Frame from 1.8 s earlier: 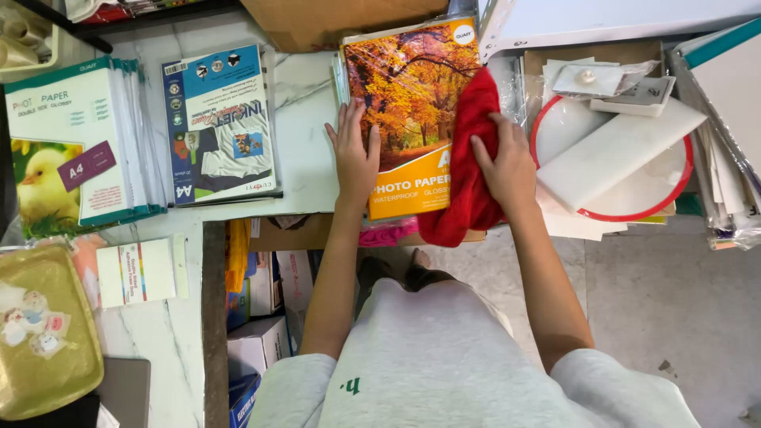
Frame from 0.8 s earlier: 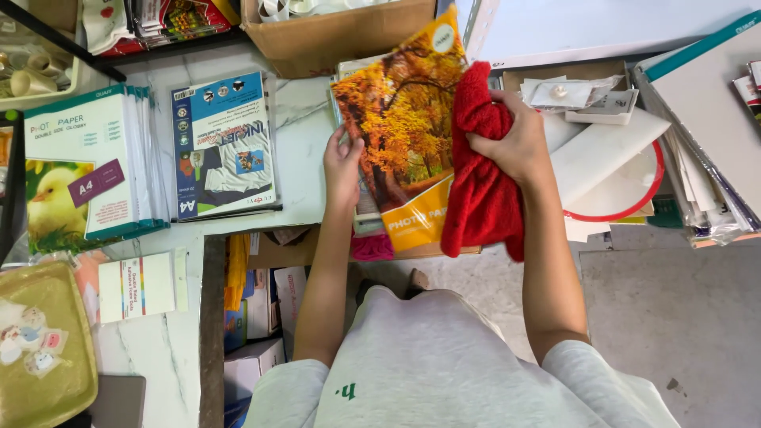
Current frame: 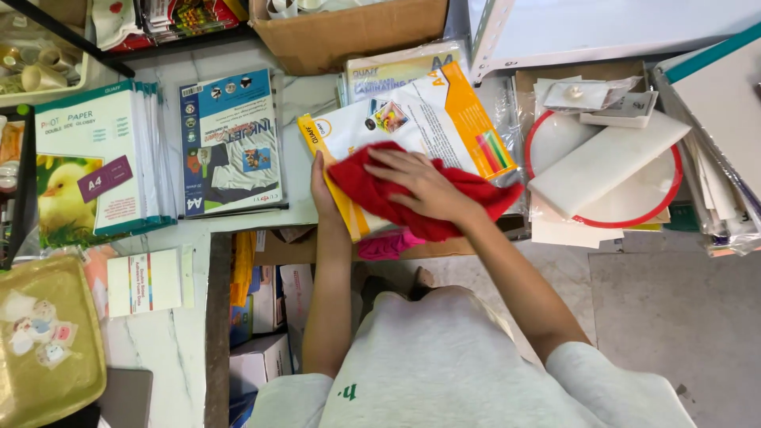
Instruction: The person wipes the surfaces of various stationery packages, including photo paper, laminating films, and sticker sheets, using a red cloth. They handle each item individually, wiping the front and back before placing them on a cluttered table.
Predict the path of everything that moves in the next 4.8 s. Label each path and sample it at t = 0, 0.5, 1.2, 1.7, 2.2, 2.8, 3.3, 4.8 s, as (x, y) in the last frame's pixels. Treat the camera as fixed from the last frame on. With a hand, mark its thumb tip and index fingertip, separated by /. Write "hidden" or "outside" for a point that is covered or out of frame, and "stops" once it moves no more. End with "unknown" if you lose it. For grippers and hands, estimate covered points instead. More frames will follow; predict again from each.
red cloth: (416, 194) (439, 134) (486, 126) stops
orange photo paper pack with autumn trees: (407, 143) (402, 151) (270, 209) outside outside outside outside outside
left hand: (320, 155)/(343, 137) (341, 166)/(357, 156) (252, 219)/(261, 191) outside/(117, 423) outside outside outside outside
right hand: (391, 200)/(367, 165) (402, 107)/(402, 82) (378, 223)/(344, 167) (249, 325)/(223, 320) outside outside outside outside

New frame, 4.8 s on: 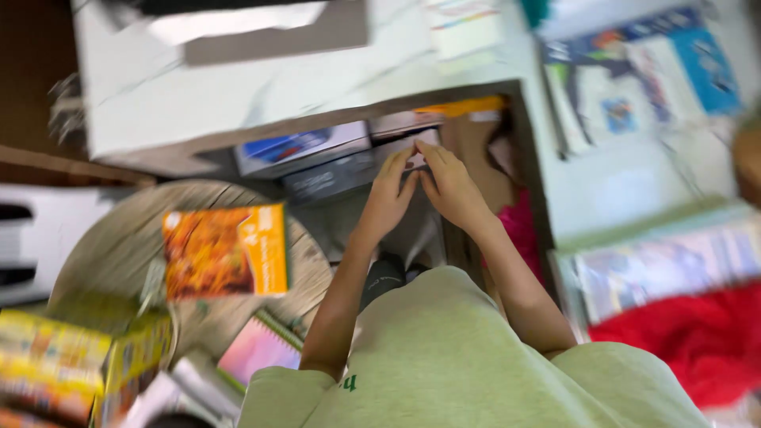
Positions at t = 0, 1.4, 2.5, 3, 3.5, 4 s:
red cloth: (690, 339) (652, 263) (619, 344) (646, 349) outside (662, 415)
yellow laminating film pack: (666, 267) (666, 267) (666, 267) (666, 267) (655, 266) (682, 265)
left hand: (415, 175)/(411, 147) (728, 223)/(742, 204) (704, 303)/(730, 283) (668, 345)/(719, 342) (624, 321)/(684, 340) (703, 309)/(706, 320)
right hand: (423, 174)/(417, 141) (746, 227)/outside (738, 378)/outside outside outside outside

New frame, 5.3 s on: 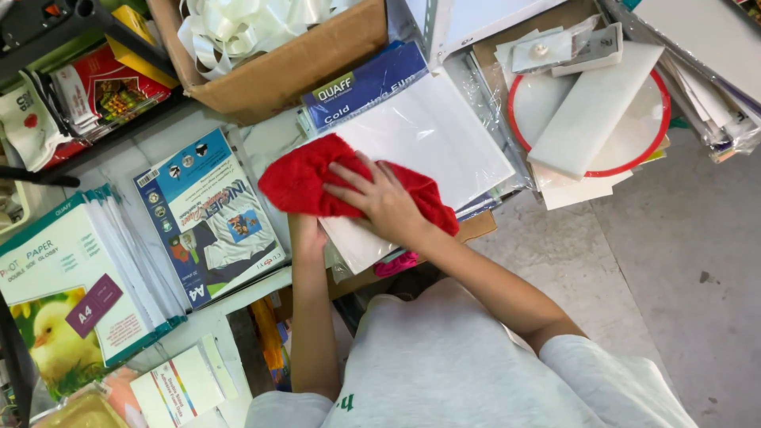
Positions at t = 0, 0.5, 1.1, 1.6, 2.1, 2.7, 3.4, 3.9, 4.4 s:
red cloth: (351, 184) (475, 128) (495, 98) (466, 149) stops
yellow laminating film pack: (410, 164) (377, 166) (388, 157) (412, 125) (370, 79) (355, 78) (354, 86) (339, 79) (338, 82)
left hand: (305, 179)/(305, 166) (294, 185)/(283, 174) (400, 93)/(385, 63) (372, 30)/(365, 30) (248, 35)/(220, 16) (182, 5)/outside outside outside outside
right hand: (349, 219)/(327, 185) (473, 96)/(483, 78) (481, 125)/(489, 115) (502, 90)/(511, 83) outside outside outside outside outside

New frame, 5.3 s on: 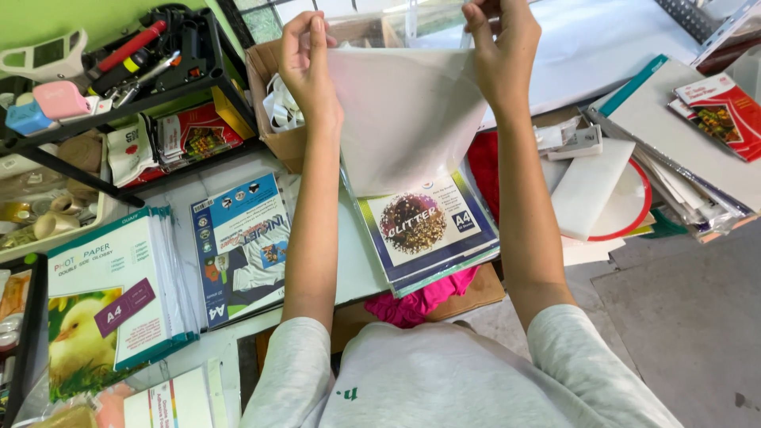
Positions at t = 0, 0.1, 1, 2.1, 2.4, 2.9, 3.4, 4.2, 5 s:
yellow laminating film pack: (404, 117) (402, 115) (409, 106) (425, 143) (418, 175) (419, 217) (414, 219) (412, 220) (387, 223)
left hand: (317, 24)/(318, 16) (317, 24)/(318, 16) (348, 46)/(343, 27) (338, 92)/(350, 86) (348, 130)/(356, 127) (377, 193)/(369, 183) (404, 182)/(399, 184) (402, 190)/(401, 185) (358, 237)/(358, 216)
right hand: (465, 3)/(473, 1) (465, 2)/(473, 5) (461, 51)/(467, 8) (500, 82)/(490, 78) (463, 123)/(467, 115) (451, 185)/(448, 177) (451, 184)/(448, 175) (414, 213)/(408, 200) (423, 211)/(429, 199)

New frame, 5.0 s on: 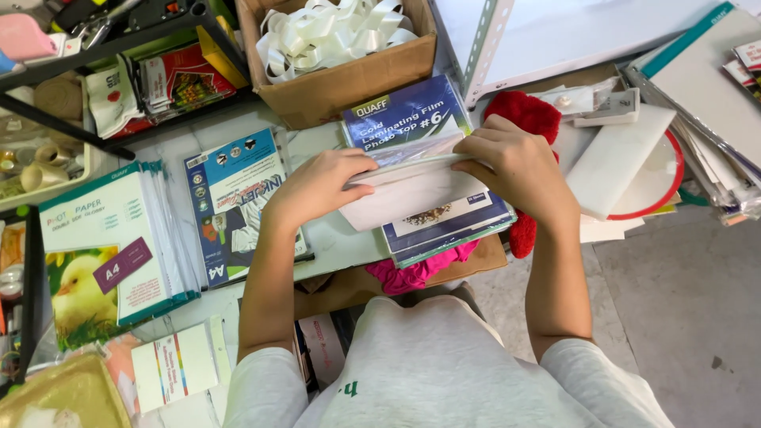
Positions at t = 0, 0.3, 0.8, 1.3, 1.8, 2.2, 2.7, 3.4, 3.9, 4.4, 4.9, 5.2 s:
red cloth: (526, 125) (526, 125) (526, 125) (526, 125) (526, 125) (526, 125) (526, 125) (494, 144) (399, 126) (413, 184) (424, 136) (426, 188)
yellow laminating film pack: (410, 181) (384, 182) (223, 171) (256, 191) (260, 191) (258, 188) (243, 185) (234, 185) stops
left hand: (374, 193)/(375, 169) (308, 210)/(304, 194) (123, 210)/(110, 205) (215, 270)/(213, 264) (202, 273)/(192, 269) (207, 281)/(197, 267) (283, 219)/(281, 211) (393, 164)/(388, 143) (369, 169)/(350, 130) (375, 170)/(354, 143) (390, 166)/(370, 139) (391, 178)/(376, 148)
right hand: (453, 169)/(461, 156) (418, 166)/(432, 153) (252, 170)/(252, 158) (293, 232)/(268, 232) (294, 236)/(270, 234) (308, 241)/(275, 232) (323, 233)/(294, 201) (495, 134)/(510, 114) (356, 131)/(347, 97) (371, 191)/(361, 170) (376, 129)/(382, 96) (382, 191)/(377, 162)

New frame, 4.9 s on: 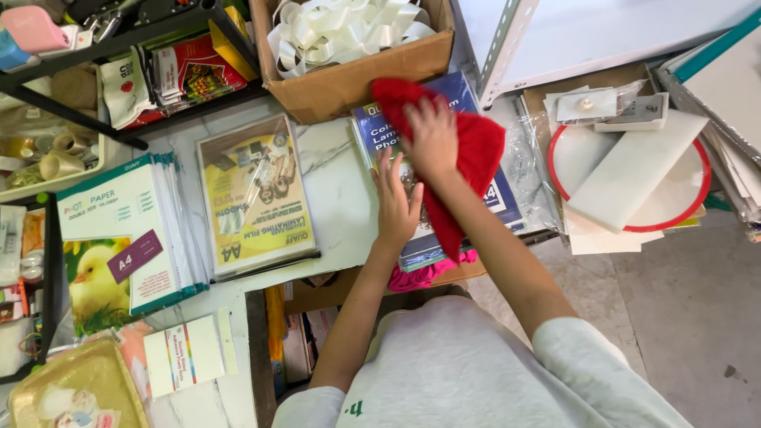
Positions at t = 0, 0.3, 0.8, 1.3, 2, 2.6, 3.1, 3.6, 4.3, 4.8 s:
red cloth: (454, 149) (460, 209) (494, 161) (552, 143) (631, 117) (479, 178) (491, 184) (408, 207) (329, 246) (326, 243)
blue glitter cold laminating film #6 pack: (435, 164) (435, 164) (435, 164) (452, 172) (452, 167) (456, 179) (459, 173) (306, 180) (264, 204) (263, 203)
left hand: (420, 183)/(399, 155) (423, 197)/(407, 167) (469, 220)/(454, 183) (494, 241)/(490, 203) (428, 198)/(442, 181) (408, 226)/(408, 212) (417, 218)/(423, 205) (313, 251)/(308, 233) (281, 258)/(301, 234) (308, 269)/(301, 235)
right hand: (403, 140)/(409, 106) (410, 209)/(406, 179) (467, 142)/(478, 110) (554, 124)/(557, 108) (664, 99)/(642, 77) (433, 189)/(421, 155) (445, 200)/(437, 164) (411, 215)/(397, 180) (333, 232)/(328, 209) (329, 231)/(326, 208)

